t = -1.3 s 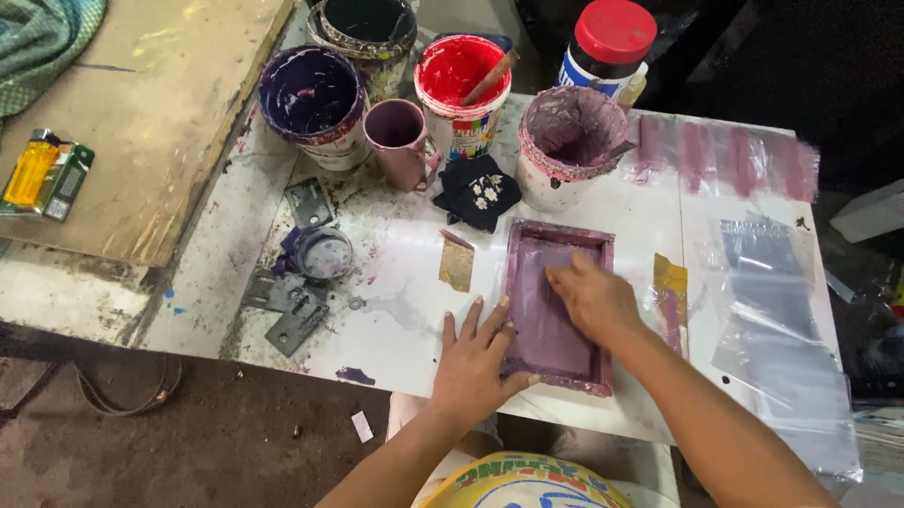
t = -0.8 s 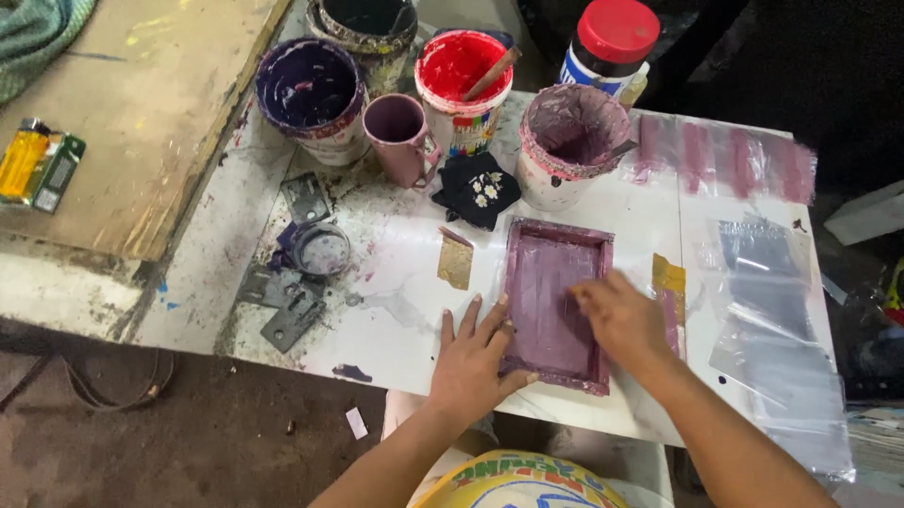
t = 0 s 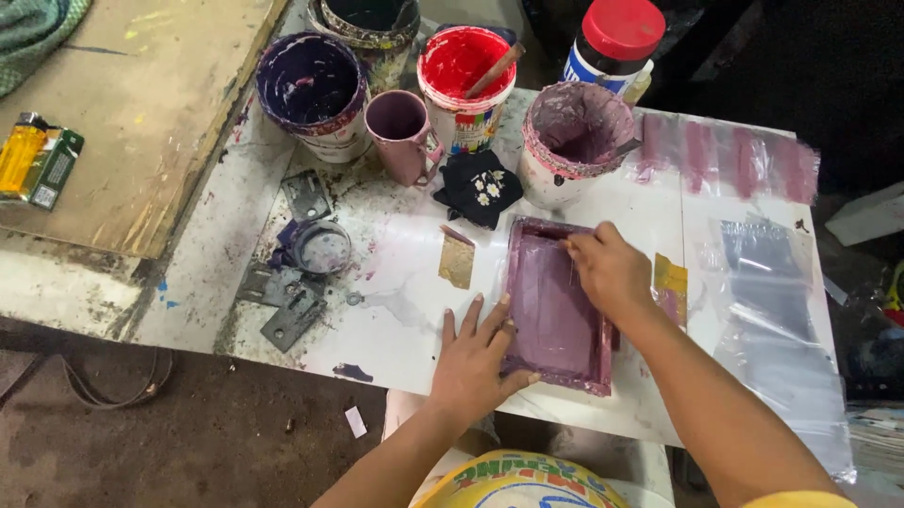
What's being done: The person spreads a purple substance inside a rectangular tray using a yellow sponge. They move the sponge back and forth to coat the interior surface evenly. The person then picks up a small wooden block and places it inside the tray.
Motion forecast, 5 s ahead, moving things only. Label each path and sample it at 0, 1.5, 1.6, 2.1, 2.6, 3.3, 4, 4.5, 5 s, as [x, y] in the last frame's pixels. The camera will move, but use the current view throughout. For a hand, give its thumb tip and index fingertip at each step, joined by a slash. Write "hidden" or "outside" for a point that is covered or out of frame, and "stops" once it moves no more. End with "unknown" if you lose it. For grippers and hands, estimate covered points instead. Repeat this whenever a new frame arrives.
small yellow sponge squeegee: [566, 244] [549, 340] [561, 298] [548, 302] [547, 265] [556, 327] [554, 352] [559, 253] [552, 327]
right hand: [573, 248]/[570, 243] [556, 339]/[547, 327] [565, 300]/[557, 290] [554, 309]/[544, 302] [556, 266]/[552, 260] [561, 322]/[555, 319] [562, 360]/[553, 346] [563, 256]/[557, 250] [562, 327]/[551, 317]

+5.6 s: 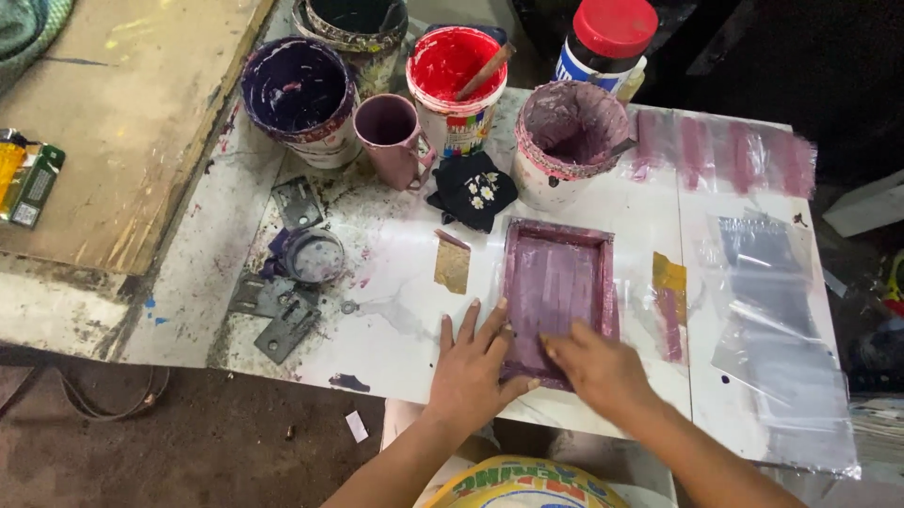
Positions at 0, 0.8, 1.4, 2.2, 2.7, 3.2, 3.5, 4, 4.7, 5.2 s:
small yellow sponge squeegee: [547, 343] [555, 354] [552, 264] [556, 264] [552, 330] [542, 295] [545, 359] [566, 247] [548, 350] [568, 318]
left hand: [538, 382]/[507, 339] [538, 381]/[508, 340] [536, 381]/[510, 337] [558, 378]/[515, 332] [558, 388]/[514, 333] [556, 385]/[513, 333] [556, 386]/[514, 344] [551, 389]/[514, 343] stops
right hand: [551, 357]/[546, 340] [561, 373]/[555, 351] [558, 270]/[549, 260] [559, 265]/[558, 264] [560, 331]/[551, 326] [549, 300]/[540, 293] [560, 370]/[552, 359] [570, 251]/[567, 247] [562, 363]/[549, 344] [570, 322]/[565, 309]

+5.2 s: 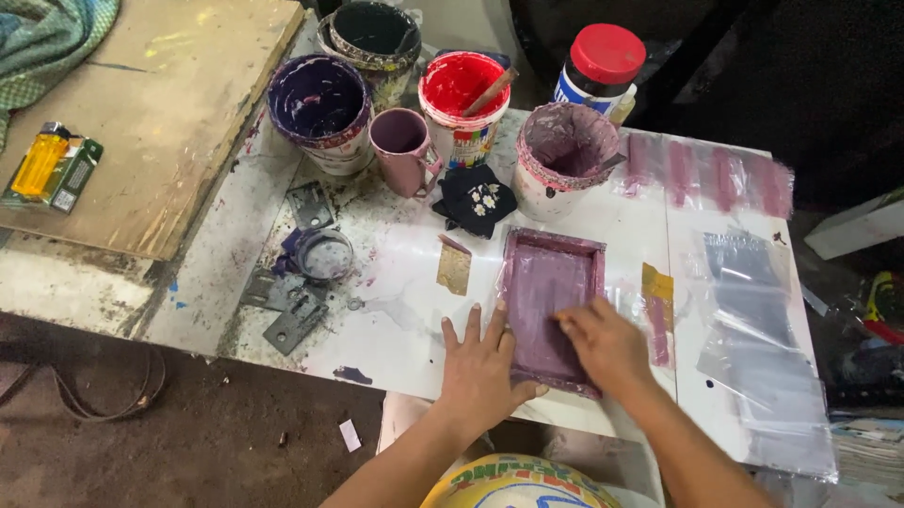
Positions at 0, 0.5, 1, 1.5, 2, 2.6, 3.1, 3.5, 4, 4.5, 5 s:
small yellow sponge squeegee: [562, 320] [568, 275] [541, 363] [560, 257] [550, 301] [569, 302] [563, 255] [552, 265] [559, 264] [565, 265] [526, 243]
right hand: [565, 324]/[560, 312] [571, 278]/[569, 275] [548, 369]/[542, 361] [566, 258]/[562, 258] [555, 305]/[554, 306] [568, 308]/[569, 303] [564, 262]/[566, 259] [555, 265]/[556, 264] [562, 263]/[561, 265] [563, 264]/[568, 267] [529, 245]/[531, 247]

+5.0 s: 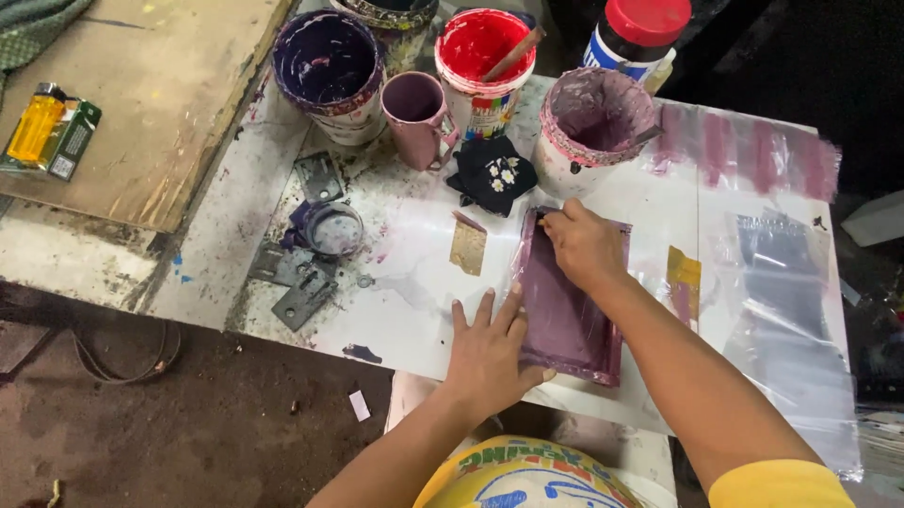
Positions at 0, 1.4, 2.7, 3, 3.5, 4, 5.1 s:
small yellow sponge squeegee: [544, 222] [578, 227] [593, 232] [603, 237] [591, 294] [589, 288] [584, 228]
right hand: [548, 224]/[549, 226] [581, 233]/[584, 229] [600, 235]/[604, 230] [609, 248]/[614, 242] [593, 306]/[597, 307] [592, 291]/[603, 286] [587, 237]/[592, 229]

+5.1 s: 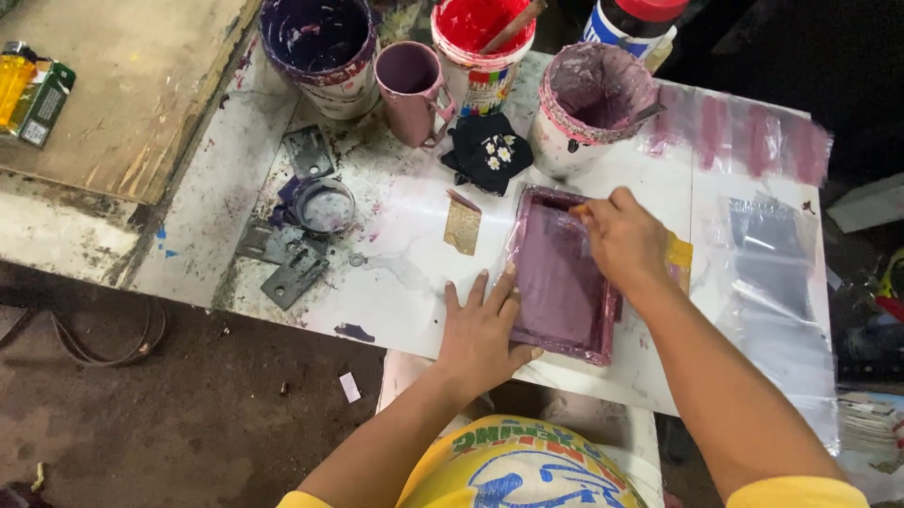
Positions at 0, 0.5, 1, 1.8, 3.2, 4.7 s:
small yellow sponge squeegee: [581, 210] [568, 221] [565, 256] [569, 227] [559, 281] [562, 285]
right hand: [583, 219]/[588, 212] [571, 228]/[578, 223] [569, 260]/[573, 263] [572, 231]/[576, 231] [567, 291]/[562, 288] [566, 290]/[566, 291]

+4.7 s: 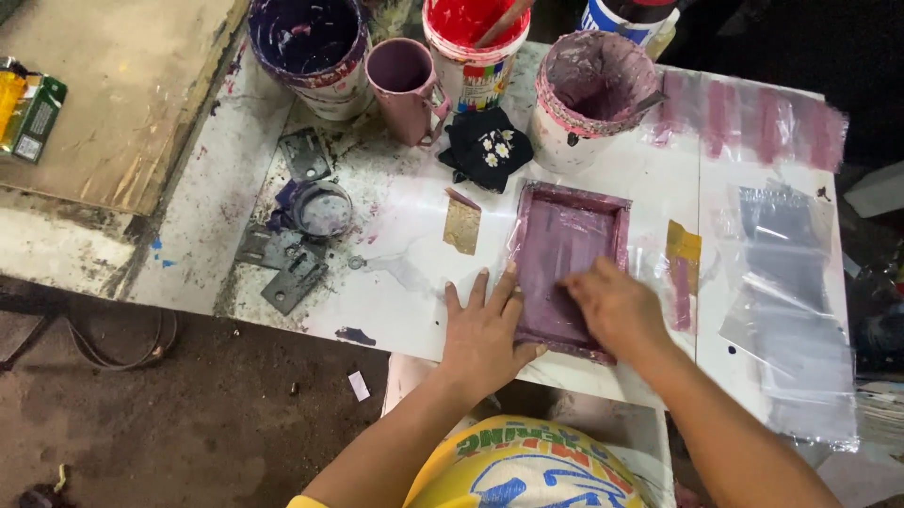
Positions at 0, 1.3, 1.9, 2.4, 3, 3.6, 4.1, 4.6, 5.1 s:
small yellow sponge squeegee: [564, 282] [563, 307] [563, 328] [566, 333] [578, 337] [579, 325] stops
left hand: [542, 348]/[518, 298] [545, 342]/[519, 295] [543, 341]/[520, 296] [542, 341]/[524, 280] [542, 354]/[522, 274] [462, 277]/[434, 238] [502, 297]/[504, 262] [516, 267]/[504, 276] [476, 256]/[471, 272]
right hand: [568, 288]/[569, 288] [568, 321]/[565, 320] [565, 343]/[567, 344] [566, 353]/[565, 352] [561, 353]/[570, 311] [707, 323]/[729, 301] [698, 330]/[722, 306] [696, 328]/[718, 307] [693, 330]/[715, 306]

